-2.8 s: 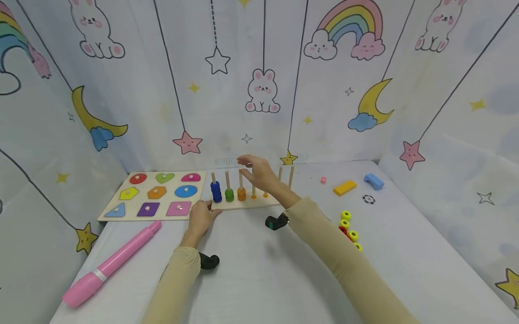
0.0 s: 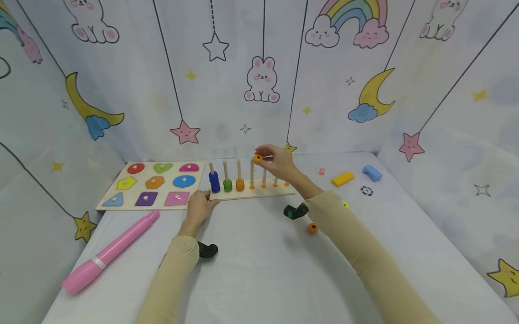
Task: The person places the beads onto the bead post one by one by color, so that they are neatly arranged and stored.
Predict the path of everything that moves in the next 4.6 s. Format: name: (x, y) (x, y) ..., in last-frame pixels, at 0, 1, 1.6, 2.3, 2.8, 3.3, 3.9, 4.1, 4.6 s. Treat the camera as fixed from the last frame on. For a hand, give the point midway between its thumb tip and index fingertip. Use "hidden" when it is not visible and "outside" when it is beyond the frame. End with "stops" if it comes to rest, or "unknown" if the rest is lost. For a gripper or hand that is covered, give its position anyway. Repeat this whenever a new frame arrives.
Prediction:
orange bead: (258, 158) (240, 179) stops
orange bead: (312, 229) (312, 229) (312, 229) (313, 228) (295, 210) (252, 169) (238, 164) (239, 174) (239, 174)
right hand: (257, 156) (249, 157) (298, 196) (311, 229) (294, 209) (250, 168) (237, 157) (241, 155) (282, 169)

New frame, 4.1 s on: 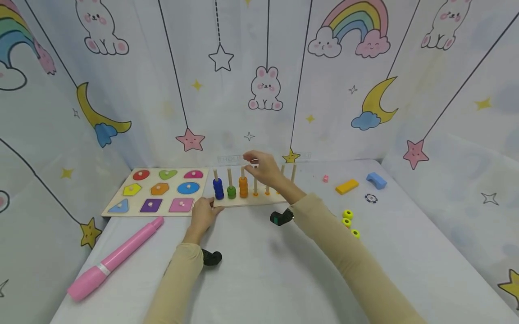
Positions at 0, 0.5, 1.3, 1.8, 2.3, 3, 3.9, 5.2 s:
yellow bead: (348, 214) (348, 214) (348, 214) (352, 217) (324, 195) (261, 165) (255, 193) (255, 193)
right hand: (245, 162) (285, 176) (349, 211) (352, 216) (323, 194) (261, 164) (277, 169) (350, 225)

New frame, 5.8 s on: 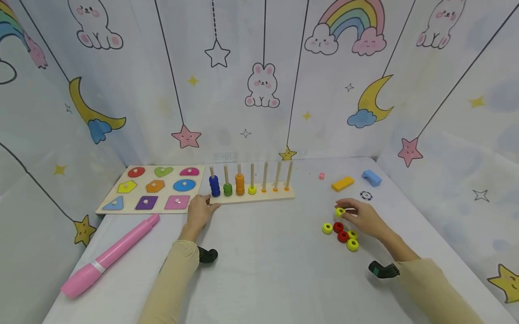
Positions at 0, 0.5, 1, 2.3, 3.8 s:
yellow bead: (340, 212) (288, 179) (255, 162) (252, 187) (252, 187)
yellow bead: (327, 229) (327, 229) (327, 229) (327, 229) (282, 193)
right hand: (340, 210) (289, 176) (255, 161) (304, 199) (281, 193)

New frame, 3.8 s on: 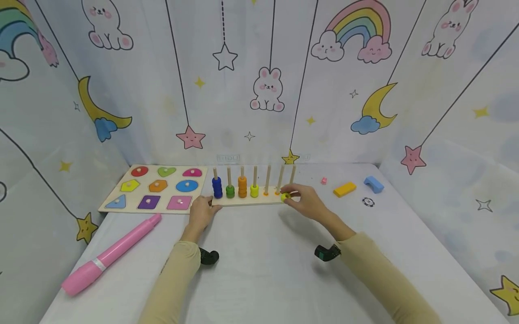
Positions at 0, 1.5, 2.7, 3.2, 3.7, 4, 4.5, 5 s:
yellow bead: (285, 196) (255, 184) stops
yellow bead: hidden hidden (355, 241) (353, 226) (297, 197) (267, 177) (255, 163) (255, 179)
right hand: (284, 196) (279, 178) (355, 238) (354, 224) (299, 195) (268, 176) (254, 162) (264, 166)

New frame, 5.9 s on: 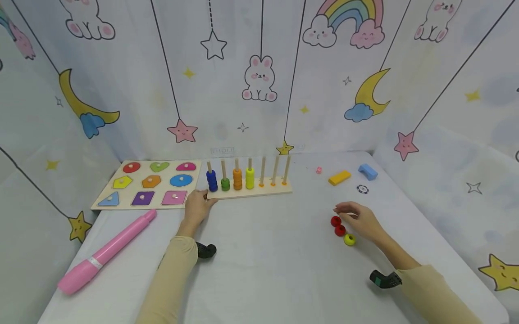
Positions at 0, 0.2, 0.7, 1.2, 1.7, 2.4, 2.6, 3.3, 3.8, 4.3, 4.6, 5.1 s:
yellow bead: (349, 239) (349, 239) (350, 239) (342, 226) (279, 195) (250, 157) (249, 164) stops
red bead: (336, 221) (336, 221) (336, 221) (336, 221) (336, 221) (336, 221) (336, 221) (336, 221) (336, 221) (338, 226) (327, 213) (282, 179)
right hand: (340, 210) (348, 222) (351, 238) (343, 224) (280, 194) (250, 156) (251, 155) (292, 187) (332, 216) (339, 224) (328, 211) (284, 176)

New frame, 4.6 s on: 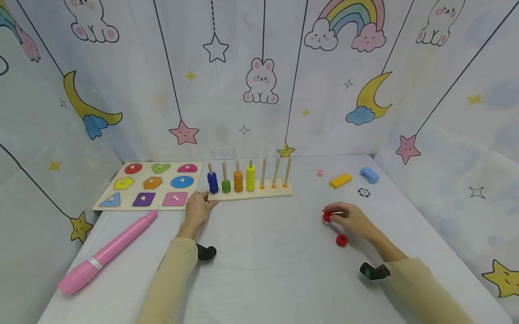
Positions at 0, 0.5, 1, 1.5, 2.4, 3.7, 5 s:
red bead: (328, 216) (283, 181) (266, 157) (262, 184) stops
red bead: (341, 240) (341, 240) (341, 240) (341, 240) (341, 240) (324, 227) (265, 158)
right hand: (328, 214) (285, 179) (268, 155) (268, 155) (318, 203) (325, 226) (266, 156)

